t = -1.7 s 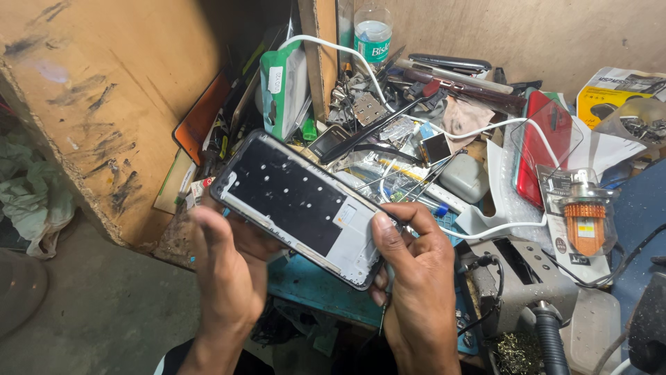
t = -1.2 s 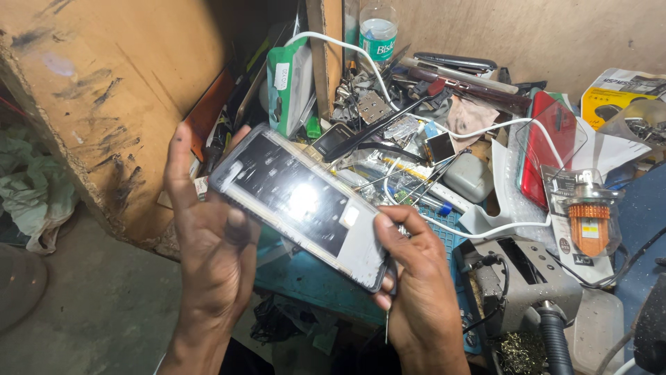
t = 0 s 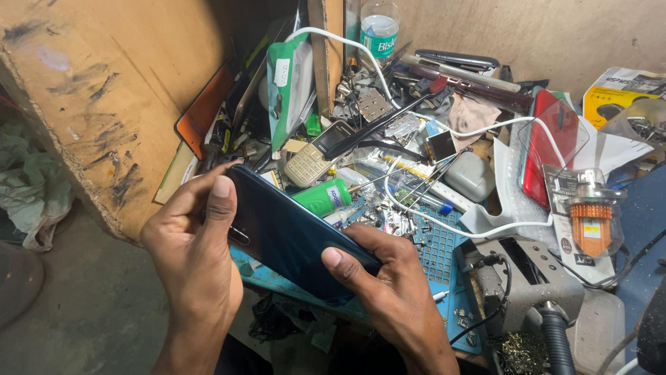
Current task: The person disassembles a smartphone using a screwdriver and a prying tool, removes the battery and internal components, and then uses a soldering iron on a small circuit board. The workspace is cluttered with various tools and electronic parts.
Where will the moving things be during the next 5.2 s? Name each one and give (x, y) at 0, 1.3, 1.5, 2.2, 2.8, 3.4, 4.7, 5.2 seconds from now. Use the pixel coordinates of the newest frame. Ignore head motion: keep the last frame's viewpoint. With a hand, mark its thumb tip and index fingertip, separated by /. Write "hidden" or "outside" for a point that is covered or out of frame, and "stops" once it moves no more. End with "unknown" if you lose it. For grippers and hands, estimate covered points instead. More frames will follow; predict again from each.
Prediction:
blue smartphone body without screen: (293, 235) (219, 223) (213, 227) (292, 192) (328, 172) (375, 161) (372, 156) (413, 146)
metal precision screwdriver: hidden (312, 244) (323, 249) (363, 269) (373, 263) (398, 249) (388, 248) (426, 233)
left hand: (230, 181)/(230, 164) (193, 199)/(232, 147) (177, 198)/(224, 143) (265, 204)/(255, 158) (282, 212)/(271, 177) (292, 210)/(289, 196) (339, 230)/(339, 212) (301, 210)/(301, 183)
right hand: (325, 254)/(326, 253) (259, 330)/(268, 239) (305, 255)/(311, 217) (331, 247)/(326, 233) (349, 234)/(348, 209) (375, 220)/(381, 201) (358, 221)/(368, 202) (399, 204)/(409, 186)

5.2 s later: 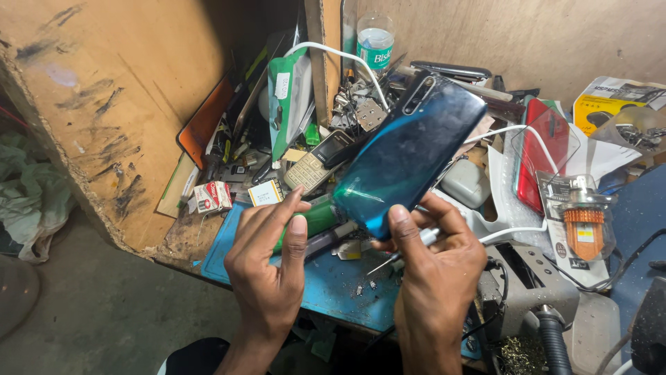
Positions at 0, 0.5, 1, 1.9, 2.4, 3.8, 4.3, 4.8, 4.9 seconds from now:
blue smartphone body without screen: (409, 154) (390, 111) (388, 98) (384, 107) (371, 152) stops
metal precision screwdriver: (423, 239) (410, 184) hidden hidden hidden hidden hidden hidden hidden
green electric tool with thin metal tip: (312, 221) (317, 213) (315, 211) (307, 212) (301, 215) (300, 234) (305, 238) (296, 246) (296, 246)
flux paste syringe: (323, 242) (323, 242) (323, 242) (323, 242) (323, 242) (350, 273) (355, 276) stops
left hand: (300, 218)/(300, 191) (329, 233)/(322, 206) (330, 239)/(322, 206) (326, 235)/(318, 205) (306, 219)/(302, 210) (313, 236)/(302, 212) (341, 264)/(326, 230) (348, 282)/(336, 272) (348, 283)/(337, 274)
right hand: (396, 211)/(405, 193) (384, 153)/(394, 136) (388, 131)/(393, 114) (393, 156)/(418, 123) (411, 172)/(418, 130) (351, 289)/(360, 254) (354, 291)/(363, 257) (370, 263)/(379, 257) (369, 257)/(379, 253)

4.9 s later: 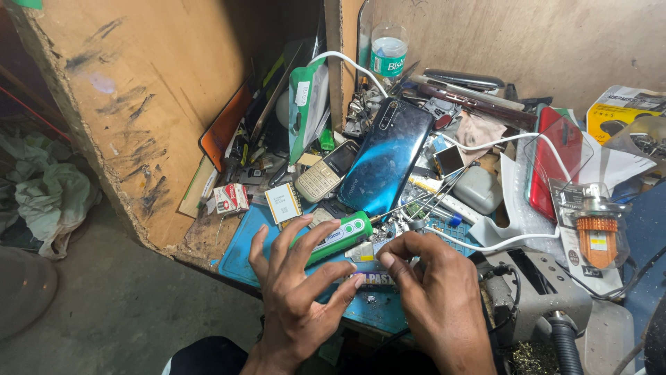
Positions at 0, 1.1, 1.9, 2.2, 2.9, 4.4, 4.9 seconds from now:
green electric tool with thin metal tip: (331, 237) (331, 237) (331, 237) (331, 237) (331, 237) (334, 238) (314, 231)
flux paste syringe: (370, 279) (343, 280) stops
small LCD screen with white back: (283, 202) (283, 202) (279, 201) (268, 197) (250, 183) (432, 193) (422, 194)
keypad circuit board with black end: (292, 213) (292, 213) (287, 209) (280, 213) (256, 194) (425, 223) (419, 224)
left hand: (361, 283)/(350, 273) (279, 210)/(261, 180) (296, 211)/(262, 161) (282, 204)/(255, 167) (255, 190)/(236, 163) (347, 264)/(347, 217) (312, 247)/(320, 211)
right hand: (382, 258)/(391, 254) (347, 253)/(339, 214) (325, 285)/(331, 218) (324, 285)/(331, 217) (338, 281)/(337, 219) (437, 225)/(440, 208) (430, 225)/(435, 211)

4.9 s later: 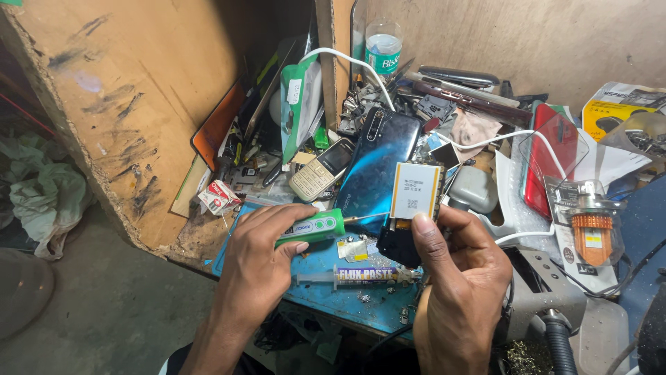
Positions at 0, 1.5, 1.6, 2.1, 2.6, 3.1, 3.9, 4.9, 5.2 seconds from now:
green electric tool with thin metal tip: (304, 229) (238, 101) (237, 98) (236, 112) (230, 166) (232, 170) (227, 176) (227, 184) (227, 184)
small LCD screen with white back: (414, 192) (330, 209) (328, 210) (332, 210) (335, 210) (332, 211) (336, 210) stops
keypad circuit board with black end: (407, 222) (334, 238) (332, 239) (337, 240) (338, 239) (336, 240) (340, 240) stops
small red and white box: (219, 198) (219, 198) (219, 198) (219, 198) (219, 198) (219, 198) (219, 198) (219, 198) (194, 239)
left hand: (305, 245)/(312, 209) (247, 108)/(226, 117) (248, 108)/(227, 112) (241, 140)/(240, 118) (238, 167)/(238, 142) (239, 176)/(234, 152) (226, 217)/(205, 183) (235, 232)/(179, 192) (229, 234)/(173, 198)
right hand: (422, 223)/(427, 209) (339, 231)/(338, 223) (339, 229)/(338, 222) (342, 232)/(339, 223) (346, 231)/(343, 221) (344, 232)/(342, 225) (347, 234)/(346, 224) (351, 235)/(350, 225) (352, 234)/(351, 222)

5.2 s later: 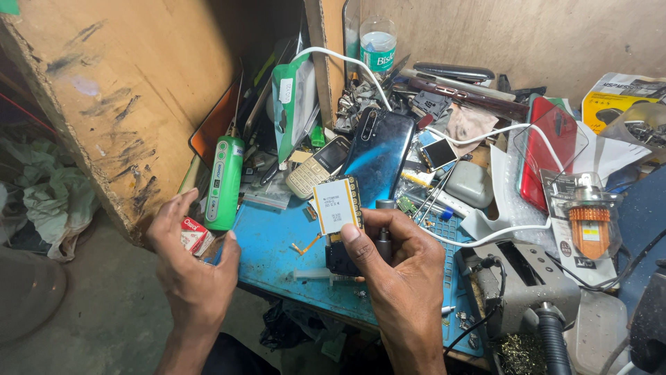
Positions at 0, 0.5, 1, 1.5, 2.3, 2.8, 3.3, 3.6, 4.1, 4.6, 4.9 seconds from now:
metal precision screwdriver: (384, 239) (384, 238) (382, 238) (380, 238) (378, 238) (381, 236) (366, 240) (386, 231) (383, 233) stops
small LCD screen with white back: (336, 206) (336, 205) (335, 204) (337, 205) (310, 205) (317, 198) (309, 203) (311, 202) (365, 213) (360, 214) (357, 217)
keypad circuit board with black end: (339, 235) (339, 235) (338, 234) (339, 232) (324, 226) (328, 223) (316, 229) (317, 228) (345, 226) stops
left hand: (230, 232)/(174, 197) (201, 256)/(187, 242) (231, 238)/(213, 226) (307, 207)/(305, 201) (299, 205)/(298, 184) (300, 214)/(303, 167) (286, 211)/(301, 169) (287, 211)/(307, 169) (344, 218)/(352, 184) (353, 244)/(351, 180) (350, 245)/(349, 186)
right hand: (348, 229)/(348, 218) (345, 227)/(345, 218) (346, 228)/(345, 216) (346, 227)/(346, 214) (346, 234)/(346, 211) (352, 230)/(346, 208) (333, 237)/(332, 218) (345, 229)/(352, 202) (349, 230)/(355, 194) stops

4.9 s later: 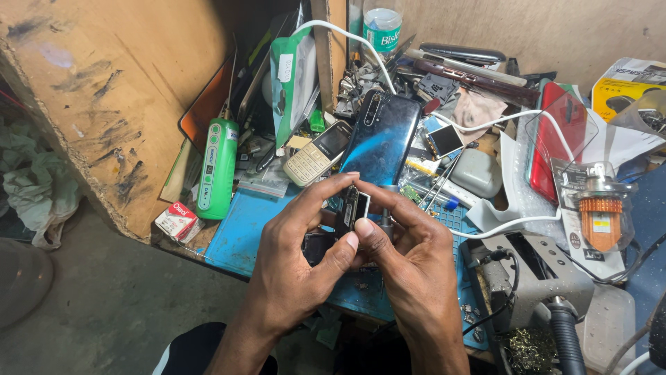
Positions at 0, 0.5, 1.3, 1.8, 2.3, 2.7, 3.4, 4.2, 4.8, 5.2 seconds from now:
metal precision screwdriver: (386, 223) (386, 223) (387, 225) (388, 225) (385, 267) (365, 237) (394, 228) hidden hidden hidden
small LCD screen with white back: (360, 208) (357, 206) (363, 206) (362, 205) (366, 211) (366, 210) (365, 207) (375, 206) (376, 203) (361, 202)
keypad circuit board with black end: (342, 219) (339, 220) (328, 216) (322, 216) (290, 201) (307, 198) (321, 199) (290, 197) (300, 211) (302, 221)
left hand: (352, 239)/(352, 174) (347, 231)/(340, 173) (324, 213)/(327, 164) (310, 204)/(322, 160) (264, 186)/(279, 150) (281, 188)/(292, 148) (311, 198)/(293, 159) (275, 189)/(264, 166) (294, 196)/(279, 172) (289, 192)/(286, 200)
right hand: (357, 222)/(356, 186) (358, 220)/(356, 187) (363, 219)/(363, 179) (367, 216)/(366, 178) (374, 220)/(359, 198) (328, 231)/(337, 224) (360, 214)/(357, 209) (383, 211)/(375, 187) (392, 214)/(381, 185) (372, 212)/(384, 204)

